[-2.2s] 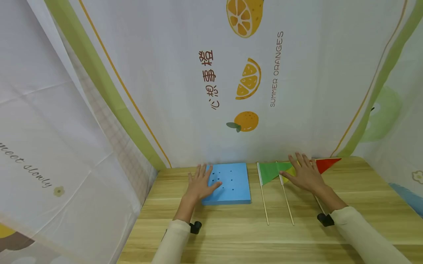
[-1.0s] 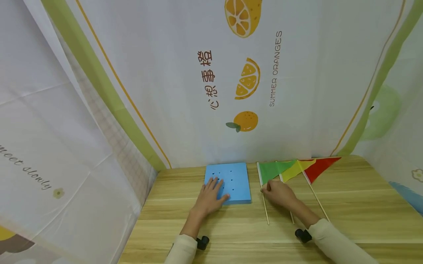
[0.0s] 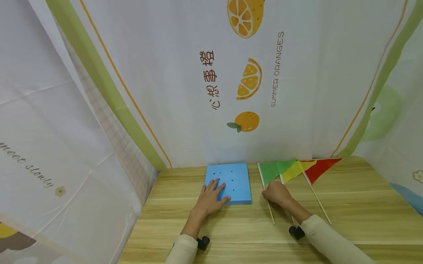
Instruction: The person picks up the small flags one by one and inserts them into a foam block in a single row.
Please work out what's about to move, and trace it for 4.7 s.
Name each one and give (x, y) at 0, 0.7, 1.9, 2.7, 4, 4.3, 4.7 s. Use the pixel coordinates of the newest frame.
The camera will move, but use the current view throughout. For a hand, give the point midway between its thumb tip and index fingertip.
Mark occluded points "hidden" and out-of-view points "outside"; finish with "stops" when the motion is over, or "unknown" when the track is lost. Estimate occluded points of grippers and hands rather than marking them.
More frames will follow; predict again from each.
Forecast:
green pennant flag on a stick: (268, 172) (269, 171) (261, 157) (259, 143) (250, 129) (248, 127) (243, 124)
right hand: (266, 196) (266, 197) (260, 186) (257, 176) (243, 160) (242, 158) (238, 155)

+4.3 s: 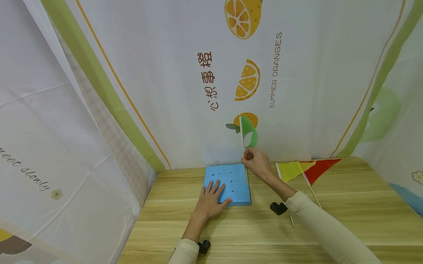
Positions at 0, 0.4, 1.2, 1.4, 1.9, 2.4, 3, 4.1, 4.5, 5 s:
green pennant flag on a stick: (247, 128) (242, 125) (237, 126) (235, 126) (233, 129) (231, 131) (230, 134) (232, 137) (232, 138) (232, 142)
right hand: (241, 160) (237, 156) (231, 153) (229, 153) (226, 153) (224, 154) (224, 155) (225, 157) (228, 159) (243, 158)

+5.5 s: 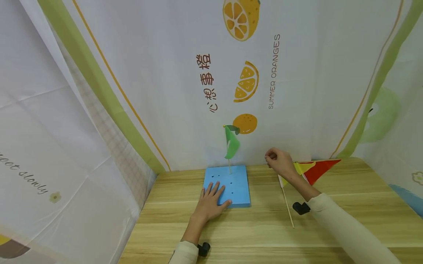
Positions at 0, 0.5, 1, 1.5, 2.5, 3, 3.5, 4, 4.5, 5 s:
red pennant flag on a stick: (315, 172) (315, 172) (315, 172) (315, 172) (318, 175) (323, 175) (321, 173) (320, 170) (319, 164) (315, 156)
right hand: (263, 158) (283, 162) (300, 172) (313, 186) (318, 199) (318, 199) (318, 198) (318, 193) (318, 188) (316, 183)

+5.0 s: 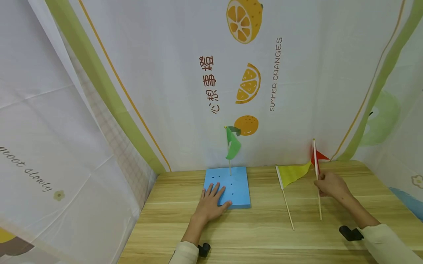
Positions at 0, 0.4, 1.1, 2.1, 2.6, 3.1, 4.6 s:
red pennant flag on a stick: (317, 157) (316, 149) (315, 142) (307, 134) (301, 130) (295, 128) (267, 128)
right hand: (316, 184) (313, 179) (308, 175) (297, 167) (292, 163) (286, 161) (261, 161)

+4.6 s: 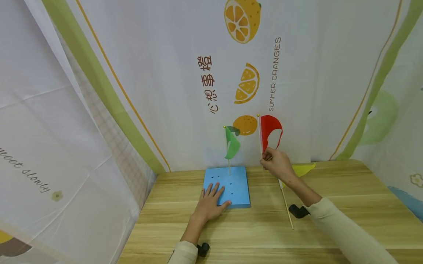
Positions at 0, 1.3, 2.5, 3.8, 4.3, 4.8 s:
red pennant flag on a stick: (266, 128) (248, 131) (234, 137) (231, 143) stops
right hand: (259, 161) (241, 162) (227, 163) (225, 168) stops

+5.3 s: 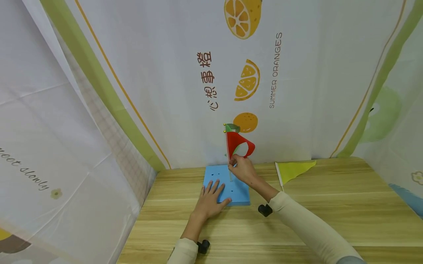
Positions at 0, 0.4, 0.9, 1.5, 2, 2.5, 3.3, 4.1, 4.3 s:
right hand: (226, 165) (230, 168) (243, 173) (264, 175) (277, 177) (282, 184) (282, 192) (285, 195) (285, 196)

